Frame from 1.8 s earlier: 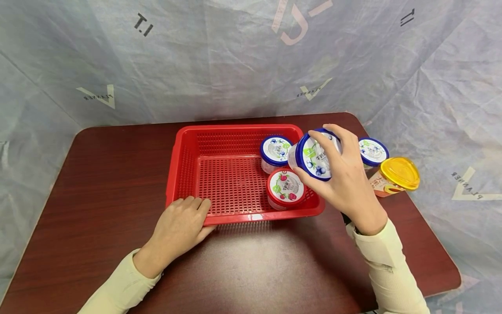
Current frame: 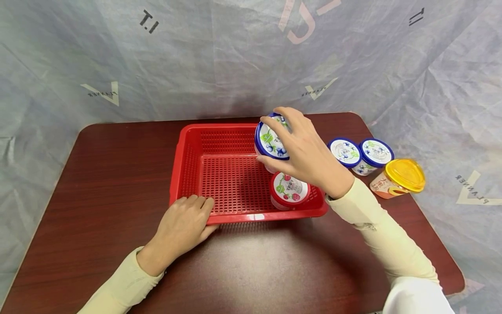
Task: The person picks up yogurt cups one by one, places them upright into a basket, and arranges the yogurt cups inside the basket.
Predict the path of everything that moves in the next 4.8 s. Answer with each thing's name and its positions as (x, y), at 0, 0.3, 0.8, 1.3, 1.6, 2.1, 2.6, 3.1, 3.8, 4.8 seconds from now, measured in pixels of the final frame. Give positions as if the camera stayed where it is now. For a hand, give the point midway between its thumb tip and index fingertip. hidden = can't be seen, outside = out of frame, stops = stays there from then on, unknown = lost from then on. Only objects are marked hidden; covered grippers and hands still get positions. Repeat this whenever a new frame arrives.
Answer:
blue-lidded yogurt cup: (276, 139) (271, 140) (261, 142) (253, 144) (248, 147) (242, 151) (244, 152) (247, 154) stops
right hand: (260, 139) (257, 140) (248, 141) (240, 144) (234, 149) (228, 158) (231, 159) (232, 157) (250, 157) (276, 159)

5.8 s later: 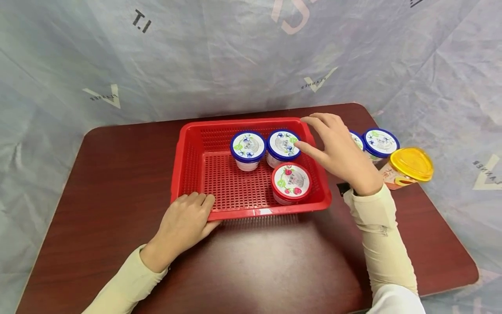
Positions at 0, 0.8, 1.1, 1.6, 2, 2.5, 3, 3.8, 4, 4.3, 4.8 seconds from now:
blue-lidded yogurt cup: (349, 147) (349, 147) (349, 147) (349, 147) (341, 149) (339, 148) (339, 144) (343, 138) (344, 135) stops
right hand: (301, 133) (315, 123) (319, 123) (326, 127) (330, 134) (327, 136) (329, 132) (332, 125) (333, 123) stops

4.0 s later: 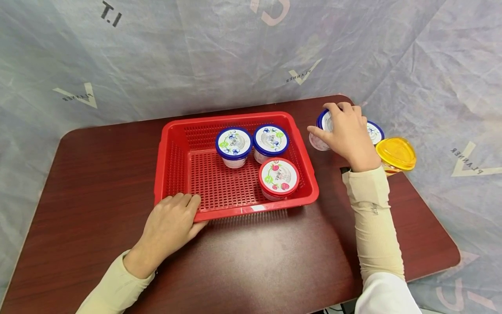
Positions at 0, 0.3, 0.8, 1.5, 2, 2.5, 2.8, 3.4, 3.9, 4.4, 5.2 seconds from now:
blue-lidded yogurt cup: (328, 130) (329, 128) (329, 127) (325, 127) (321, 129) (316, 131) (309, 135) (299, 142) (274, 153) (255, 168) (238, 179)
right hand: (318, 117) (318, 116) (318, 115) (314, 116) (310, 119) (302, 125) (294, 130) (280, 138) (258, 153) (242, 166) (223, 182)

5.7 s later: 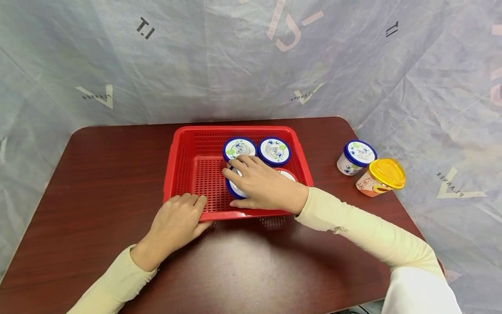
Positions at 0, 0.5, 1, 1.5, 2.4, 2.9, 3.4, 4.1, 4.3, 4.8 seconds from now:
right hand: (228, 188) (225, 194) (224, 195) (229, 190) (256, 175) (261, 176) (268, 176) (291, 157) (299, 152) (317, 145)

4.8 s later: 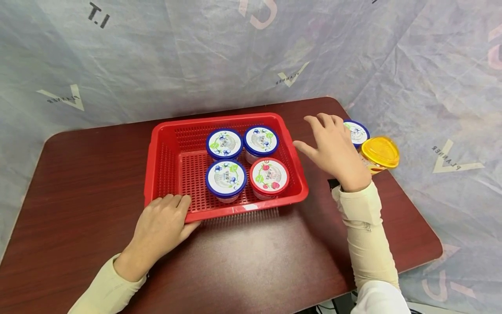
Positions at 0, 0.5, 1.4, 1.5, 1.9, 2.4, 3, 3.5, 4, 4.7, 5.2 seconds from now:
yellow-lidded yogurt cup: (376, 157) (376, 157) (376, 157) (376, 157) (376, 157) (373, 157) (375, 158) (377, 152) (359, 147) (344, 143) (337, 142)
right hand: (303, 131) (327, 122) (350, 121) (354, 121) (365, 127) (368, 141) (368, 142) (376, 131) (358, 126) (349, 121) (344, 119)

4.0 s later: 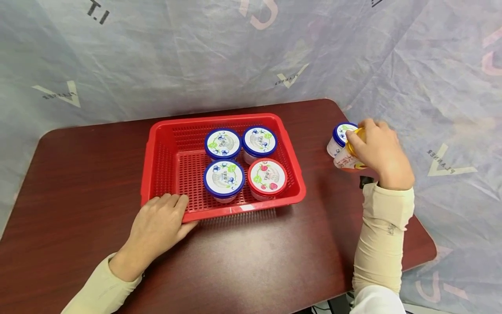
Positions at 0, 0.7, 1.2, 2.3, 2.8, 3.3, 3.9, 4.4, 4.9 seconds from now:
yellow-lidded yogurt cup: (358, 149) (345, 144) (339, 142) (318, 147) (296, 148) (269, 157) (240, 160) (214, 157) (191, 153)
right hand: (356, 128) (348, 123) (343, 121) (318, 130) (295, 137) (268, 147) (244, 152) (220, 150) (193, 147)

